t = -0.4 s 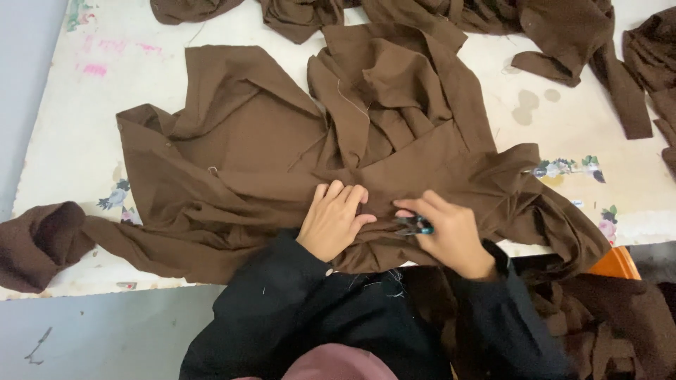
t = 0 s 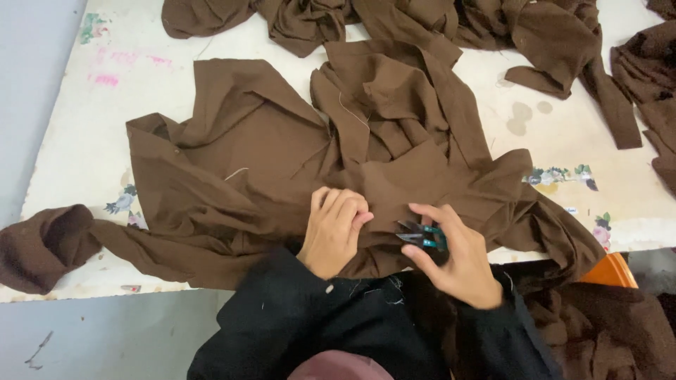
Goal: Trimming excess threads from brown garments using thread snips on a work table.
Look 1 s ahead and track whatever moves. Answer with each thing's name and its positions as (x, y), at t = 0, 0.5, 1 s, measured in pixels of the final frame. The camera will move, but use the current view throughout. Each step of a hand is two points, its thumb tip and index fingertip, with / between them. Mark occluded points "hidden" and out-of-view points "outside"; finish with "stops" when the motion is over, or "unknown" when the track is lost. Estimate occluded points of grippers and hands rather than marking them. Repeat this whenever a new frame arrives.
teal and black thread snips: (423, 235) (399, 233) (402, 233)
left hand: (372, 215)/(363, 219) (374, 224)/(367, 232) (354, 220)/(353, 230)
right hand: (405, 247)/(413, 208) (403, 236)/(401, 226) (396, 235)/(397, 223)

